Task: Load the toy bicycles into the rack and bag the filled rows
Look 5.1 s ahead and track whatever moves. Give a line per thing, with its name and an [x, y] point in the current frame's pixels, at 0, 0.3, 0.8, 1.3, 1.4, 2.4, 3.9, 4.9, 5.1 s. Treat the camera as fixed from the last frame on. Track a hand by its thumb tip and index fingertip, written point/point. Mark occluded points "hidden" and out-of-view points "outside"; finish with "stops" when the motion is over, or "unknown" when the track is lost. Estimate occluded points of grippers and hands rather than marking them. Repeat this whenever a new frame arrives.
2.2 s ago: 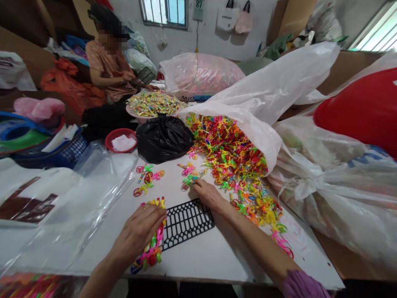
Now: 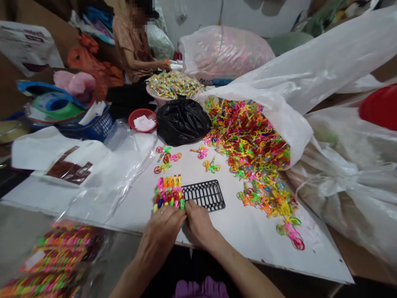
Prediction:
black plastic grid rack: [191, 198] [195, 203] [200, 202] [195, 206] [195, 206] [197, 199] [195, 202] [200, 204] [198, 206]
green toy bicycle with blue wheel: [182, 204] [183, 209] [186, 209] [185, 215] [185, 215] hidden hidden hidden hidden
yellow and green toy bicycle: [212, 166] [212, 166] [209, 175] [204, 181] [204, 183] hidden hidden hidden hidden
pink toy bicycle: [201, 152] [201, 152] [201, 152] [201, 152] [201, 152] hidden [193, 210] hidden hidden
left hand: [182, 216]/[188, 213] [181, 225]/[187, 220] [186, 206]/[187, 198] [209, 185]/[203, 177] [190, 180]/[185, 171] [189, 193]/[193, 191] [193, 221]/[195, 212] [187, 229]/[192, 221] [187, 231]/[194, 223]
right hand: [186, 215]/[183, 212] [215, 165]/[211, 163] [208, 184]/[212, 186] [205, 194]/[210, 193] [197, 190]/[200, 188] [198, 153]/[195, 150] [192, 219]/[186, 213] [215, 176]/[211, 175] [218, 172]/[219, 171]

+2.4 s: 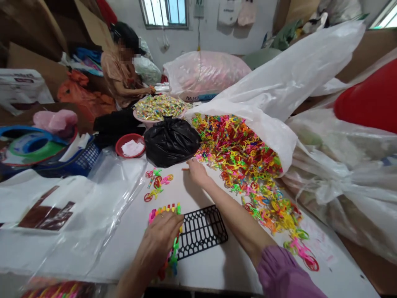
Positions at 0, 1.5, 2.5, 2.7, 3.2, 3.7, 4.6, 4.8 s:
black plastic grid rack: [190, 233] [188, 236] [195, 237] [192, 240] [189, 236] [189, 238] [187, 238] [189, 241]
orange and yellow toy bicycle with red wheels: hidden hidden [206, 187] [206, 188] [204, 191] [197, 215] hidden hidden
left hand: [181, 225]/[187, 222] [187, 262]/[189, 249] [182, 274]/[188, 261] [182, 277]/[190, 263] [177, 255]/[181, 247] [179, 220]/[185, 218] [184, 220]/[189, 218] [185, 228]/[189, 225]
right hand: [190, 174]/[187, 172] [190, 255]/[183, 248] [211, 197]/[206, 196] [213, 192]/[215, 190] [207, 198]/[208, 195] [191, 220]/[189, 220] [187, 224]/[184, 220] [204, 196]/[199, 194]

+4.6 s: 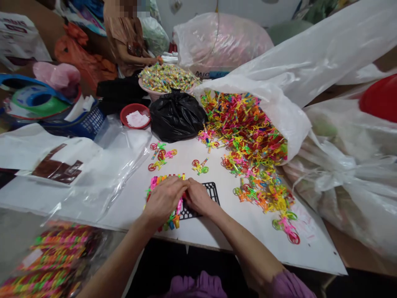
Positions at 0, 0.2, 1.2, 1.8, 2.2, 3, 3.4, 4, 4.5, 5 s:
black plastic grid rack: [187, 202] [188, 205] [184, 190] [186, 196] [186, 197] [184, 203] stops
yellow-green toy bicycle with red wheel: [200, 166] [202, 165] [187, 203] hidden hidden hidden hidden hidden hidden hidden
pink and yellow toy bicycle with red wheel: [170, 154] [170, 154] [170, 154] [170, 154] [170, 154] [170, 154] [164, 150] [168, 150] [177, 176] [186, 168]
small thin candy stick: hidden hidden hidden [210, 142] [209, 160] [194, 168] [167, 144] hidden hidden hidden
left hand: [187, 187]/[190, 186] [187, 194]/[191, 192] [183, 210]/[185, 199] [177, 218]/[185, 213] [179, 221]/[185, 212] [165, 183]/[168, 177] [161, 138]/[165, 142] [150, 156]/[156, 152] [162, 185]/[164, 182] [183, 177]/[180, 168]
right hand: [187, 193]/[184, 189] [205, 171]/[200, 169] [187, 207]/[182, 201] [208, 153]/[209, 150] [211, 161]/[211, 159] [195, 170]/[195, 170] [166, 149]/[166, 146] [160, 146]/[162, 152] [166, 177]/[172, 185] [189, 173]/[187, 178]

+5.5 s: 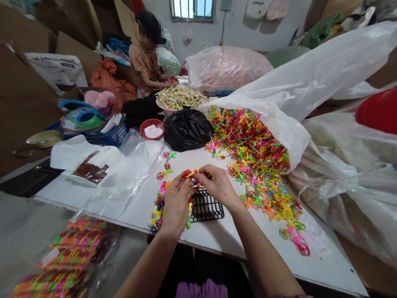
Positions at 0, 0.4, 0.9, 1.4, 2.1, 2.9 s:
black plastic grid rack: [191, 207] [191, 207] [191, 207] [194, 207] [195, 202] [193, 197]
pink and yellow toy bicycle with red wheel: [193, 175] [196, 174] [207, 179] hidden hidden hidden
yellow toy bicycle with blue wheel: hidden hidden hidden hidden [213, 156] [203, 173]
left hand: [192, 177]/[189, 172] [192, 175]/[188, 170] [183, 181]/[184, 171] [197, 194]/[199, 187] [194, 193]/[198, 191] [200, 177]/[196, 169]
right hand: [196, 174]/[196, 180] [205, 175]/[203, 170] [203, 188]/[202, 187] [195, 197]/[191, 194] [219, 155]/[216, 156] [210, 181]/[209, 180]

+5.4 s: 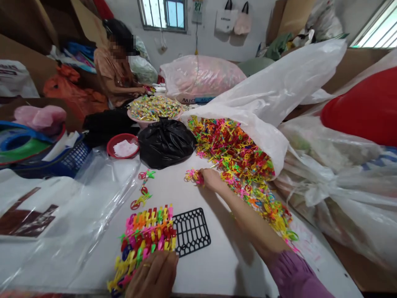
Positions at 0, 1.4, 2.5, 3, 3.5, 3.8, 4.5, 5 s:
pink and orange toy bicycle: [194, 176] [178, 224] hidden hidden hidden hidden hidden hidden
pink toy bicycle with red wheels: hidden [199, 183] [199, 195] [189, 237] [198, 256] [181, 257] [173, 290] [165, 297]
right hand: [201, 179]/[200, 175] [179, 223]/[177, 222] [202, 197]/[203, 196] [197, 221]/[196, 219] [189, 241]/[191, 237] [181, 249]/[179, 247] [180, 251]/[178, 253] [180, 252]/[178, 251]

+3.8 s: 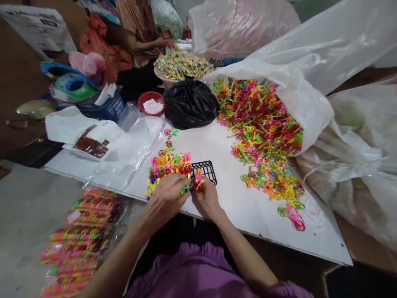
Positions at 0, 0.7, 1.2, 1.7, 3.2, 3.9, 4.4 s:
pink toy bicycle with red wheels: [198, 179] [194, 189] [188, 191] [192, 195] [190, 184] [189, 178] hidden
left hand: [187, 190]/[190, 182] [182, 192]/[183, 184] [185, 189]/[187, 185] [182, 190]/[187, 186] [187, 190]/[181, 181] [190, 182]/[191, 177] [193, 186]/[189, 176]
right hand: [195, 187]/[193, 185] [194, 188]/[193, 189] [194, 189]/[192, 188] [190, 192]/[192, 174] [193, 191]/[191, 172] [193, 186]/[190, 183] [195, 191]/[191, 186]

